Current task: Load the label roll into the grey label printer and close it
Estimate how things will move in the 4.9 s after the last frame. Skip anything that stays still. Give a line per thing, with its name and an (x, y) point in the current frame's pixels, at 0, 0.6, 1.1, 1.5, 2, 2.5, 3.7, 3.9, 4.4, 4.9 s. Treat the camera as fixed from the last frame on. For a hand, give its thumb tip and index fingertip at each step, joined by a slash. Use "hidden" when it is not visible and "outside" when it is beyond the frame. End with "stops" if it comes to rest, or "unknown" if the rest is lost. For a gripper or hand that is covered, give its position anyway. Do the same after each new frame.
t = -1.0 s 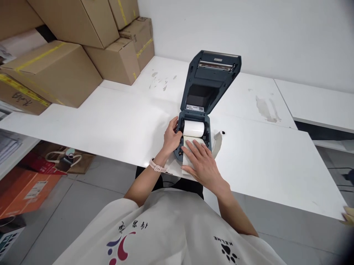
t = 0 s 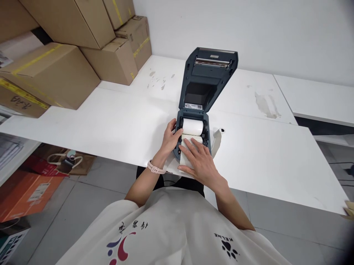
grey label printer with hinged lid: (195, 114) (196, 115) (195, 132) (195, 133) (195, 135) (194, 133) (197, 115) (196, 110) (196, 109) (196, 113)
large wide white label roll: (192, 127) (193, 128) (193, 128) (193, 128) (193, 128) (193, 128) (193, 128) (193, 128) (187, 127) (243, 97)
left hand: (183, 129)/(177, 119) (189, 158)/(174, 136) (182, 141)/(171, 127) (186, 142)/(176, 128) (189, 171)/(186, 177) (179, 164)/(179, 173) (181, 128)/(176, 112) (182, 132)/(179, 114) stops
right hand: (179, 166)/(179, 147) (260, 48)/(224, 55) (208, 146)/(198, 138) (207, 149)/(199, 139) (208, 150)/(199, 142) (198, 147)/(194, 143) (227, 86)/(252, 56) (224, 71)/(241, 42) (184, 134)/(180, 112) (231, 98)/(247, 75)

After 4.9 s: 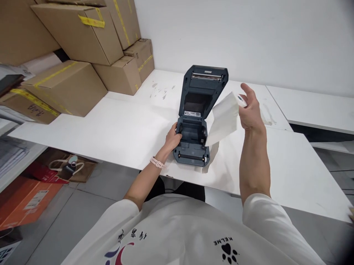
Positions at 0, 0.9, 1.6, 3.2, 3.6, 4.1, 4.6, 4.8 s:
grey label printer with hinged lid: (195, 119) (195, 118) (194, 117) (195, 129) (193, 138) stops
large wide white label roll: (236, 105) (217, 118) stops
small narrow white label roll: (220, 137) (220, 137) (189, 138) stops
left hand: (181, 137)/(179, 122) (180, 138)/(179, 122) (182, 137)/(179, 122) (175, 150)/(168, 140) (187, 145)/(174, 132) (185, 166)/(184, 175) (180, 162)/(180, 179) (165, 152)/(170, 166)
right hand: (225, 105)/(238, 85) (222, 140)/(220, 129) (189, 136)/(185, 131) (231, 124)/(207, 115) (205, 148)/(196, 139) (206, 149)/(197, 144) (197, 156)/(195, 146) (203, 160)/(210, 140)

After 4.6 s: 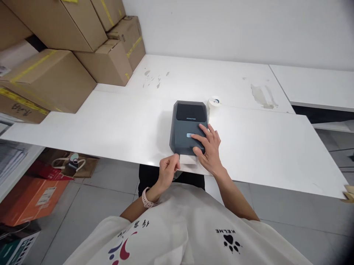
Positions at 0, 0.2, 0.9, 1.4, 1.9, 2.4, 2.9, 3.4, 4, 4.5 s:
grey label printer with hinged lid: (189, 127) (191, 127) (191, 108) (190, 107) (191, 107) (190, 107) (192, 105) (190, 107) stops
large wide white label roll: (214, 105) (214, 105) (214, 105) (214, 105) (214, 105) (217, 103) (186, 120) (187, 123) stops
small narrow white label roll: (188, 128) (188, 128) (188, 128) (190, 131) (219, 124) (216, 128) stops
left hand: (177, 154)/(178, 171) (161, 145)/(167, 158) (179, 128)/(174, 110) (176, 128)/(173, 110) (176, 129)/(173, 111) (176, 129)/(174, 111) (176, 129)/(174, 112) (175, 128)/(175, 111) (182, 134)/(173, 122) (184, 149)/(170, 132)
right hand: (194, 147)/(192, 137) (200, 152)/(207, 129) (199, 92)/(195, 87) (194, 135)/(185, 127) (218, 129)/(217, 120) (210, 105)/(211, 98) (186, 128)/(182, 115) (182, 147)/(177, 136) (192, 145)/(184, 136) (235, 71)/(212, 61)

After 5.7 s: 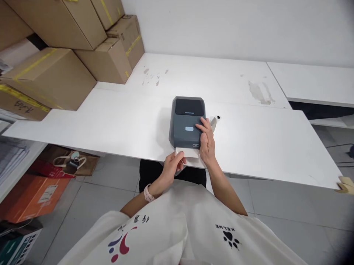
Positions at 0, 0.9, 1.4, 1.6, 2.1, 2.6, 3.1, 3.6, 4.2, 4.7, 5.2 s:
grey label printer with hinged lid: (188, 122) (188, 122) (190, 118) (188, 106) stops
large wide white label roll: (186, 119) (186, 119) (186, 119) (186, 119) (186, 119) (187, 119) (220, 96) (211, 102) stops
small narrow white label roll: (217, 119) (217, 119) (217, 119) (217, 119) (217, 119) (217, 119) (217, 119) (217, 119) (182, 114) (182, 121) (185, 124)
left hand: (183, 155)/(183, 165) (172, 143)/(168, 132) (163, 128)/(169, 118) (172, 116)/(169, 106) (174, 123)/(173, 116) (174, 124)/(173, 117) (174, 124)/(173, 117) (174, 124)/(173, 116) (174, 124)/(174, 116) (178, 122)/(174, 114) (180, 122)/(175, 115)
right hand: (203, 135)/(195, 127) (195, 144)/(204, 128) (210, 135)/(215, 113) (212, 93)/(222, 67) (194, 86)/(191, 82) (186, 126)/(178, 112) (215, 100)/(219, 87) (221, 119)/(220, 107) (183, 118)/(179, 113) (184, 146)/(176, 138) (183, 148)/(177, 139)

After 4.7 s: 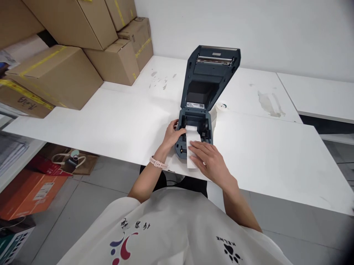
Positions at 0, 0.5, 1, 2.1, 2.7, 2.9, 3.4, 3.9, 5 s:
grey label printer with hinged lid: (197, 109) (198, 111) (198, 115) (198, 134) (197, 134) (197, 134) (199, 120) (197, 111) (197, 111)
small narrow white label roll: (191, 130) (193, 132) (226, 131) stops
left hand: (185, 129)/(181, 120) (188, 129)/(182, 121) (193, 156)/(175, 136) (188, 145)/(179, 131) (195, 163)/(194, 174) (191, 161)/(192, 175) (181, 129)/(178, 122) (184, 131)/(181, 114) (181, 132)/(179, 114)
right hand: (192, 157)/(184, 148) (190, 159)/(185, 148) (240, 85)/(244, 66) (209, 145)/(201, 141) (203, 148)/(197, 141) (200, 148)/(196, 143) (253, 89)/(242, 62) (225, 66)/(218, 59) (229, 125)/(231, 114)

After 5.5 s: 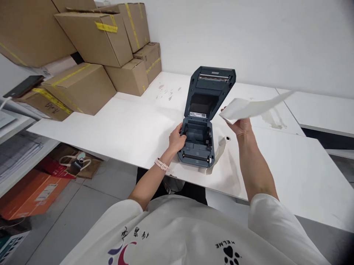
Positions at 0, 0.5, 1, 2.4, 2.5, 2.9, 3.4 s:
grey label printer with hinged lid: (200, 119) (201, 118) (200, 120) (201, 136) (199, 137) stops
large wide white label roll: (232, 113) (193, 131) (196, 132) hidden hidden hidden hidden
left hand: (184, 137)/(183, 122) (184, 138)/(185, 122) (184, 137)/(185, 122) (177, 148)/(174, 140) (174, 145)/(173, 138) (187, 148)/(178, 136) (177, 159)/(174, 156)
right hand: (232, 106)/(221, 109) (191, 139)/(191, 128) (184, 167)/(184, 149) (239, 134)/(210, 122) (216, 147)/(202, 136) (208, 155)/(205, 139) (209, 155)/(203, 140)

